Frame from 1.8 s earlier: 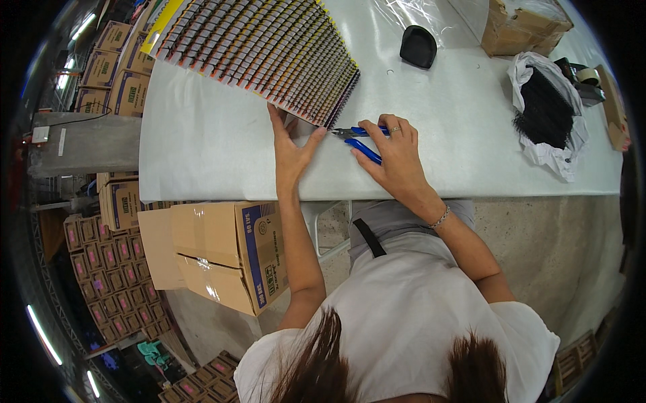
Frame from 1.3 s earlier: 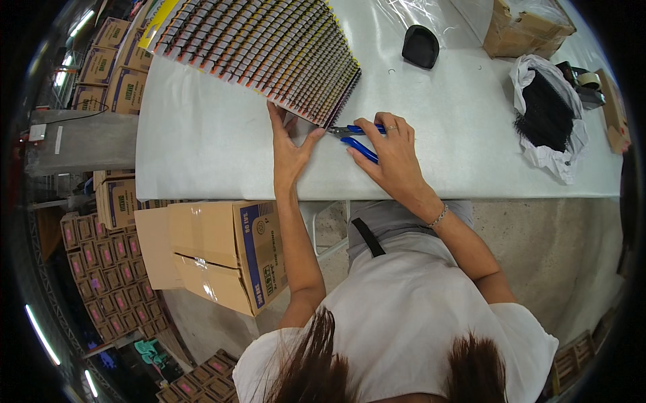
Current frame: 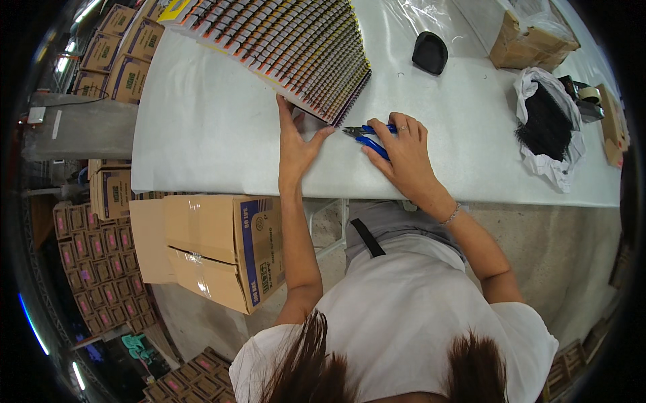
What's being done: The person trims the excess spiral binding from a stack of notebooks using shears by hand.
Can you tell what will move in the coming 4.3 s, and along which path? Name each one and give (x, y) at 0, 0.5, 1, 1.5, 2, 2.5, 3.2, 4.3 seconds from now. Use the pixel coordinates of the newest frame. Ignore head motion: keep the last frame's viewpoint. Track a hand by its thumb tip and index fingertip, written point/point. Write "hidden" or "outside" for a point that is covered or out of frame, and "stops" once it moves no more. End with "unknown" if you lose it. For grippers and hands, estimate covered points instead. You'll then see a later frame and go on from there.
stack of yellow-orange spiral notebooks: (288, 45) (288, 45) (288, 45) (288, 45) (288, 45) (288, 45) (291, 36) (294, 34)
blue-handled shears: (367, 136) (361, 134) (355, 130) (365, 133) (413, 117) (440, 106) (449, 112) (449, 112)
left hand: (334, 129)/(277, 92) (331, 127)/(278, 92) (332, 126)/(278, 91) (332, 127)/(278, 92) (342, 127)/(272, 93) (343, 124)/(273, 94) (335, 131)/(269, 84) (357, 125)/(303, 106)
right hand: (367, 149)/(373, 124) (361, 148)/(365, 123) (353, 135)/(365, 133) (355, 124)/(368, 124) (406, 118)/(417, 113) (431, 114)/(441, 94) (376, 109)/(379, 84) (368, 97)/(364, 75)

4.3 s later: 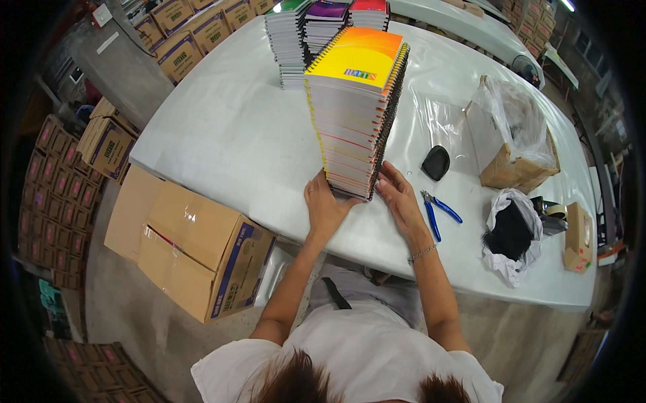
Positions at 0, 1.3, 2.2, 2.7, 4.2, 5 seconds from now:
stack of yellow-orange spiral notebooks: (355, 113) (362, 113) (352, 118) (357, 105) (377, 111) (399, 110)
blue-handled shears: (436, 210) (436, 210) (436, 210) (436, 210) (432, 209) (443, 108)
left hand: (362, 200)/(327, 169) (380, 207)/(322, 177) (336, 205)/(302, 166) (320, 154)/(318, 148) (345, 123)/(352, 126) (356, 84)/(355, 60)
right hand: (381, 181)/(382, 164) (381, 154)/(372, 141) (382, 192)/(386, 173) (328, 221)/(349, 193) (426, 225)/(446, 201) (434, 127)/(454, 94)

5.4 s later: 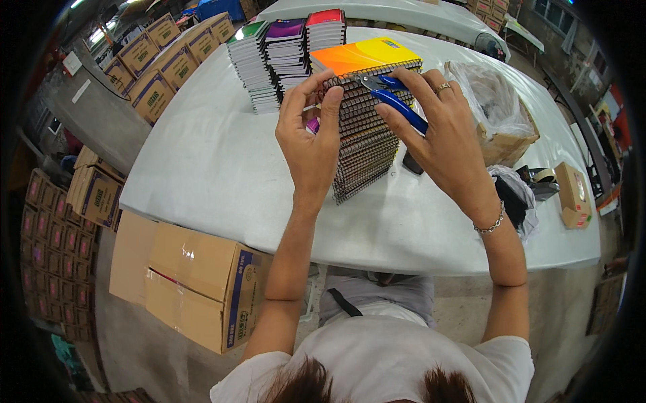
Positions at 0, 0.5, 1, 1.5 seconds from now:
blue-handled shears: (389, 96) (432, 117) (426, 108) (421, 96)
left hand: (337, 90)/(330, 75) (310, 137)/(326, 143) (318, 155)/(331, 162) (342, 102)/(322, 76)
right hand: (383, 114)/(398, 75) (439, 112)/(419, 117) (425, 116)/(418, 107) (411, 114)/(426, 76)

